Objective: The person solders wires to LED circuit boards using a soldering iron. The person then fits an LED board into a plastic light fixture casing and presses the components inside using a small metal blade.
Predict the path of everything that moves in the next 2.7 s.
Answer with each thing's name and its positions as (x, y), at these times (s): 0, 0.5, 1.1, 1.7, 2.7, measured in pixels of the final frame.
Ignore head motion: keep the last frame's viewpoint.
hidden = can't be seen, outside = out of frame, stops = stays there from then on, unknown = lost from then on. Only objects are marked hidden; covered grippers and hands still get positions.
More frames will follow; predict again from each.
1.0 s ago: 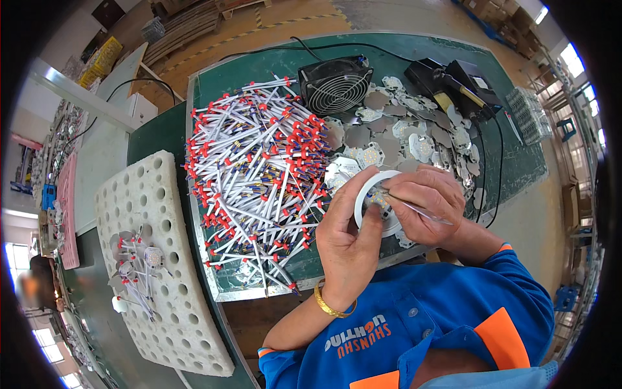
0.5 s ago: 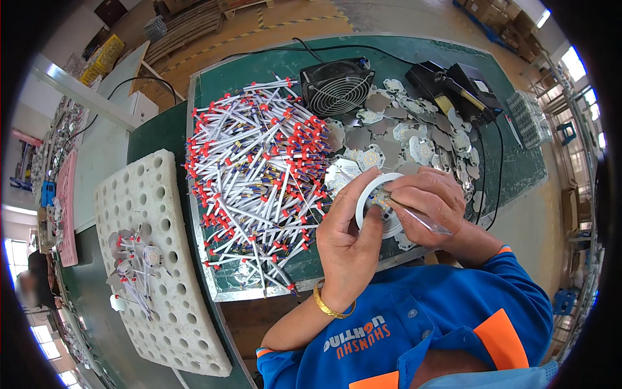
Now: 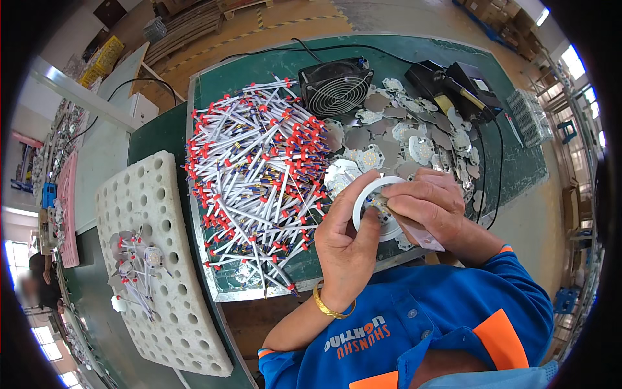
small metal blade: (419, 231) (419, 229) (415, 227) (412, 225) (401, 209)

